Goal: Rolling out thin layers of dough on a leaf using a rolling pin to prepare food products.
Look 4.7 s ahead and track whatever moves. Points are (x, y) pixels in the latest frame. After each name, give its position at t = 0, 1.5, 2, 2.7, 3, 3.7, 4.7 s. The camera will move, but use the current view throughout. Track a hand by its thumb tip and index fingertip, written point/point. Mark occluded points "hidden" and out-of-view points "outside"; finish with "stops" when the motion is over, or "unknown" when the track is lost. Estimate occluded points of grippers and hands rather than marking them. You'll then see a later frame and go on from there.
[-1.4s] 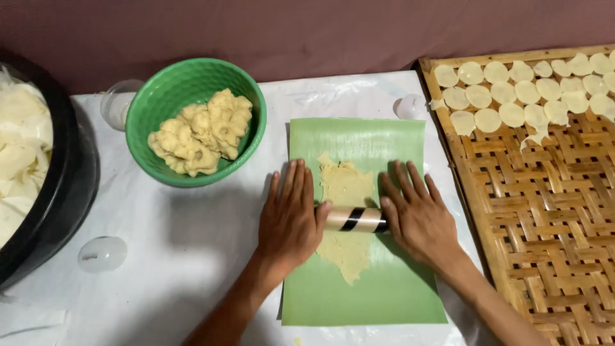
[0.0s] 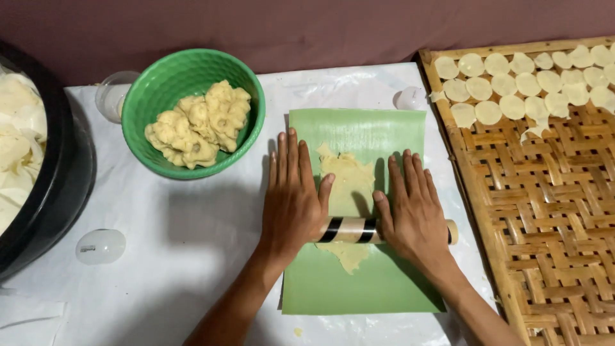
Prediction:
black-striped rolling pin: (363, 231) (357, 244) (351, 237) (353, 210) (351, 222) (357, 241) (354, 275)
left hand: (335, 174)/(304, 141) (333, 256)/(310, 227) (332, 251)/(306, 204) (332, 186)/(301, 149) (329, 206)/(297, 171) (320, 235)/(304, 197) (328, 288)/(314, 248)
right hand: (374, 193)/(393, 159) (373, 244)/(377, 224) (365, 227)/(371, 195) (354, 174)/(371, 145) (357, 196)/(370, 167) (371, 241)/(379, 202) (391, 290)/(399, 251)

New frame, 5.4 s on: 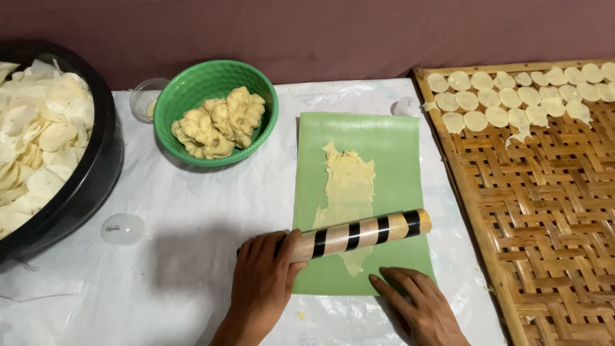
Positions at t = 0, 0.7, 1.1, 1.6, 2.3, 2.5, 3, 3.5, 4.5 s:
black-striped rolling pin: (338, 238) (364, 250) (365, 221) (366, 217) (360, 247) (362, 230) (362, 221) (355, 216) (360, 184)
green leaf sheet: (361, 204) (364, 238) stops
thin rolled dough sheet: (348, 206) (355, 238) stops
left hand: (302, 264)/(300, 236) (352, 256)/(330, 215) (346, 206)/(333, 171) (353, 190)/(337, 158) (350, 258)/(335, 223) (347, 223)/(332, 190) (348, 215)/(337, 180) (348, 206)/(330, 178) (344, 157)/(328, 129)
right hand: (384, 298)/(373, 275) (383, 257)/(386, 220) (383, 214)/(385, 180) (367, 180)/(387, 140) (369, 269)/(371, 230) (363, 233)/(367, 196) (365, 220)/(364, 186) (357, 195)/(357, 170) (369, 153)/(366, 126)

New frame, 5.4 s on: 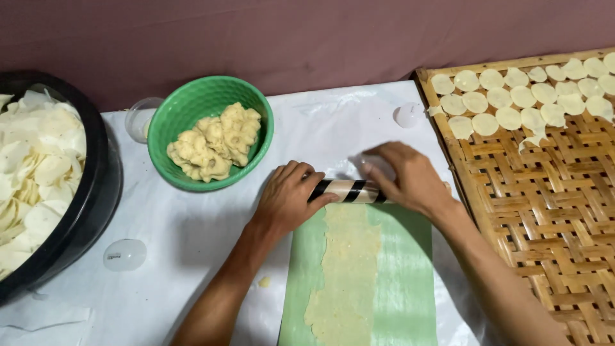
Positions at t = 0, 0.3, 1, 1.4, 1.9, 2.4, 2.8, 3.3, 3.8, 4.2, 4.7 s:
black-striped rolling pin: (356, 191) (350, 209) (355, 161) (357, 220) (355, 190) (357, 183) (359, 162) (363, 154) (352, 136) (349, 146) (319, 137)
left hand: (335, 196)/(322, 175) (329, 222)/(319, 196) (320, 172)/(320, 148) (320, 232)/(320, 207) (327, 172)/(320, 144) (326, 160)/(321, 135) (332, 119)/(314, 100) (332, 160)/(324, 140) (314, 151)/(300, 161) (307, 167)/(300, 180) (276, 168)/(288, 193)
right hand: (365, 170)/(365, 160) (361, 222)/(366, 199) (377, 134)/(387, 147) (375, 202)/(384, 205) (361, 168)/(361, 143) (364, 161)/(361, 137) (367, 112)/(376, 120) (398, 132)/(395, 146) (366, 151)/(371, 127) (357, 156)/(360, 155) (351, 195)/(348, 193)

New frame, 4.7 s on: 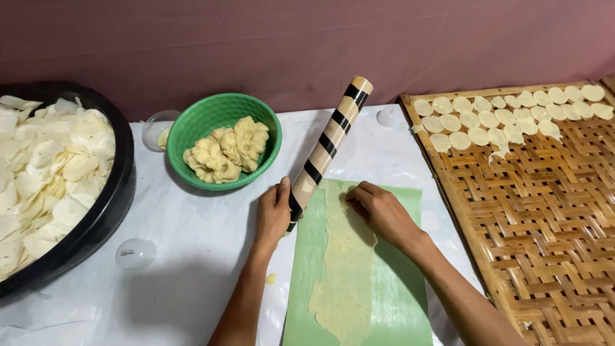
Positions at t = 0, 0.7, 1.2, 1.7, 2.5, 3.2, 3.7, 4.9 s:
black-striped rolling pin: (325, 152) (352, 181) (353, 211) (351, 204) (350, 191) (346, 188) (348, 155) (308, 194)
left hand: (285, 179)/(296, 202) (323, 221)/(309, 196) (337, 229)/(321, 194) (347, 231)/(319, 183) (318, 203)/(322, 187) (301, 202)/(302, 198) (333, 196)/(340, 188) (293, 214)/(277, 197)
right hand: (354, 204)/(351, 203) (382, 212)/(376, 199) (376, 213)/(371, 190) (367, 201)/(370, 172) (365, 177)/(361, 156) (357, 196)/(366, 174) (379, 177)/(387, 167) (258, 151)/(268, 147)

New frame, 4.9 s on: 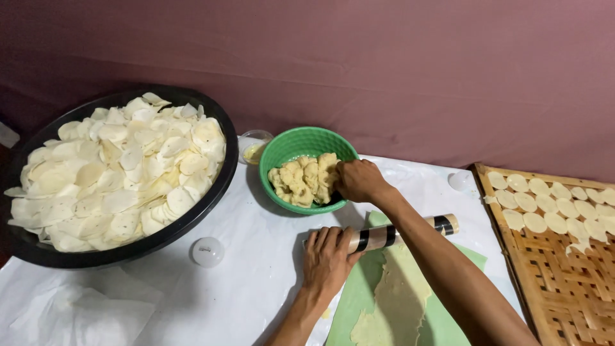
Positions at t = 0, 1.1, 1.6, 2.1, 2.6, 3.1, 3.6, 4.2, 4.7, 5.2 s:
black-striped rolling pin: (381, 236) (380, 236) (378, 230) (379, 228) (379, 227) (374, 227) (372, 229) (397, 216) (411, 205) (392, 201)
green leaf sheet: (402, 303) (402, 303) (402, 303) (402, 303) (402, 303) (402, 303) (402, 303) (417, 306) (437, 277) (416, 245)
thin rolled dough sheet: (396, 300) (396, 300) (396, 300) (396, 300) (396, 300) (396, 300) (396, 300) (404, 299) (427, 263) (406, 233)
small lump of dough: hidden hidden hidden hidden (387, 177) (461, 273) (456, 272) (521, 258) (507, 271) (480, 309)
left hand: (359, 251)/(351, 230) (362, 254)/(350, 232) (360, 250)/(346, 231) (359, 245)/(344, 230) (364, 242)/(346, 225) (362, 244)/(347, 225) (360, 245)/(344, 226) (387, 249)/(366, 267) (407, 240)/(377, 252) (380, 237)/(358, 251)
right hand: (336, 180)/(345, 179) (330, 183)/(339, 190) (350, 185)/(341, 171) (335, 202)/(348, 185) (383, 185)/(384, 171) (450, 278)/(457, 273) (448, 285)/(447, 266) (511, 262)/(510, 251) (489, 281)/(490, 261) (469, 323)/(468, 296)

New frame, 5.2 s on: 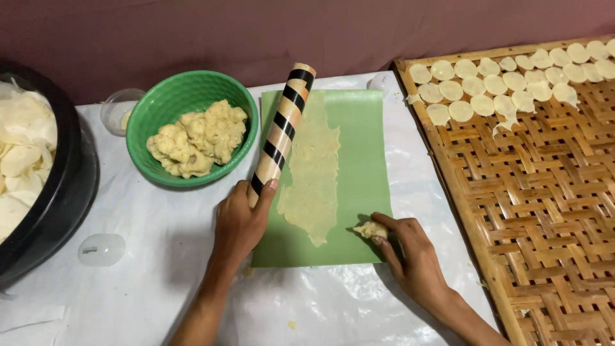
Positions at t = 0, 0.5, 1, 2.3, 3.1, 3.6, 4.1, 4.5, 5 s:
black-striped rolling pin: (279, 139) (362, 206) (348, 184) (356, 235) (355, 219) (359, 213) (354, 198) (333, 171) (353, 201)
small lump of dough: (371, 230) (364, 235) (361, 220) (361, 220) (361, 220) (361, 220) (361, 220) (361, 227) (360, 237)
left hand: (272, 183)/(258, 204) (333, 238)/(313, 223) (319, 221)/(315, 186) (345, 245)/(335, 218) (325, 200)/(314, 165) (345, 206)/(333, 181) (333, 220)/(322, 210) (306, 212)/(295, 202) (326, 230)/(312, 216)
right hand: (379, 240)/(376, 214) (379, 256)/(376, 227) (386, 219)/(384, 206) (381, 221)/(373, 193) (373, 190)/(372, 158) (385, 162)/(385, 154) (404, 196)/(407, 173) (367, 212)/(361, 202) (389, 247)/(377, 215)

